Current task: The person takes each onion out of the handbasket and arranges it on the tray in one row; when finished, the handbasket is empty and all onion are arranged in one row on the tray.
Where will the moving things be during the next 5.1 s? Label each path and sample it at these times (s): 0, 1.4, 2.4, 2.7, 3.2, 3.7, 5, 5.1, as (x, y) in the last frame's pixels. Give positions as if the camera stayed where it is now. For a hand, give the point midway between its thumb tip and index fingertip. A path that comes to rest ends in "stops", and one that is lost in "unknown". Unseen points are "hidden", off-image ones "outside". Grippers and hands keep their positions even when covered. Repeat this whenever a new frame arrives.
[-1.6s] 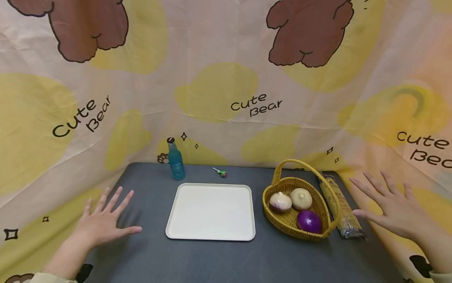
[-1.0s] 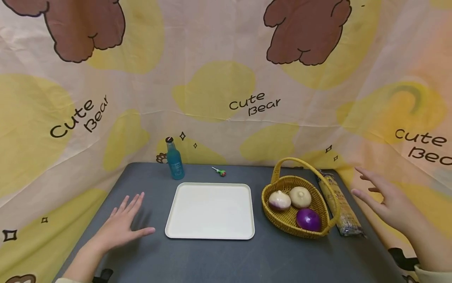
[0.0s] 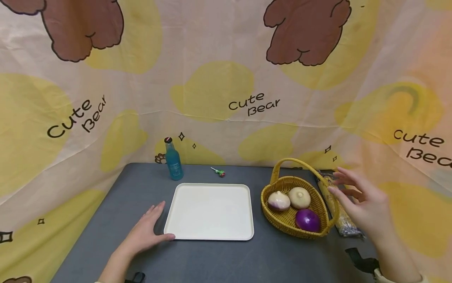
white onion with purple patch: (279, 201) (279, 201) (276, 202) (280, 198) (281, 193) (272, 189) (243, 191) (240, 192)
right hand: (332, 182) (282, 193) (273, 199) (276, 196) (277, 192) (269, 188) (239, 191) (236, 192)

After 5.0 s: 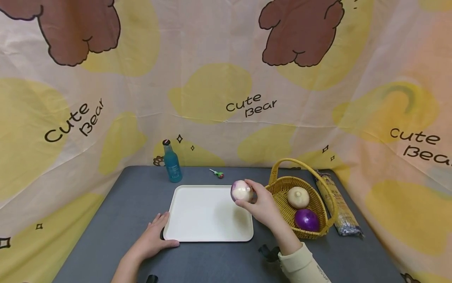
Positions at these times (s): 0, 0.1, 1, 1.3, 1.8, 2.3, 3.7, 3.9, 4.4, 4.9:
white onion with purple patch: (242, 192) (239, 193) (221, 195) (215, 196) (206, 197) (192, 200) (182, 206) stops
right hand: (238, 192) (235, 192) (217, 195) (210, 196) (200, 197) (187, 198) (178, 204) (178, 205) (181, 203) (187, 198)

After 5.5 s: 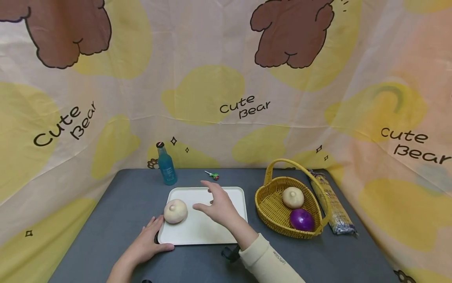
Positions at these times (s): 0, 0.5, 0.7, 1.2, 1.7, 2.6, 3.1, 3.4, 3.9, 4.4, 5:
purple onion: (302, 219) (302, 219) (302, 219) (302, 219) (302, 219) (302, 219) (302, 219) (302, 219) (296, 215) (295, 216) (289, 203)
right hand: (194, 193) (205, 190) (210, 189) (224, 188) (241, 189) (276, 192) (284, 198) (287, 202) (292, 213) (289, 213) (288, 201)

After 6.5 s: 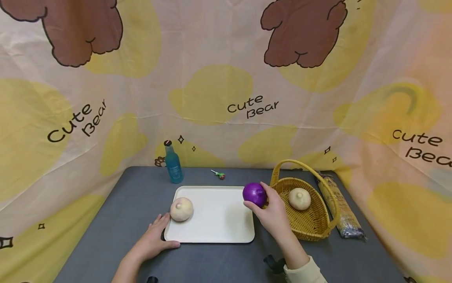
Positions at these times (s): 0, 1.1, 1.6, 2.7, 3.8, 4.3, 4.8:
purple onion: (255, 195) (219, 198) (211, 202) (209, 208) stops
right hand: (250, 193) (214, 196) (205, 200) (203, 207) (211, 197) (219, 192) (232, 190)

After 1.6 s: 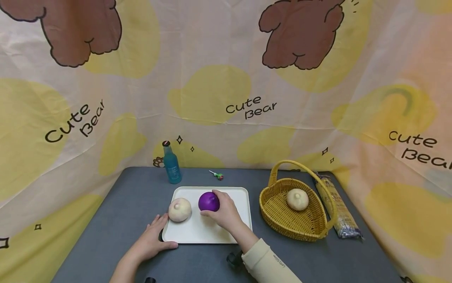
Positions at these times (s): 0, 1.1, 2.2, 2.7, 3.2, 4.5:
right hand: (204, 201) (201, 207) (210, 197) (218, 193) (230, 190) (267, 184)

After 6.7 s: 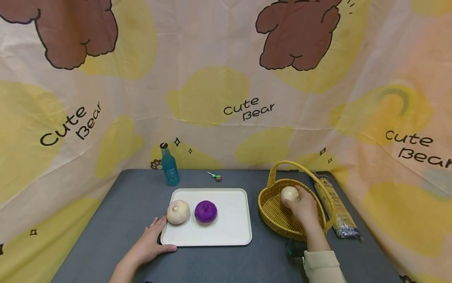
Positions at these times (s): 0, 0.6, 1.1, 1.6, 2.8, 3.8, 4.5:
cream white onion: (291, 197) (284, 193) (277, 193) (263, 193) (235, 205) (234, 210) (234, 211)
right hand: (288, 192) (282, 190) (274, 190) (260, 191) (231, 202) (228, 208) (231, 202)

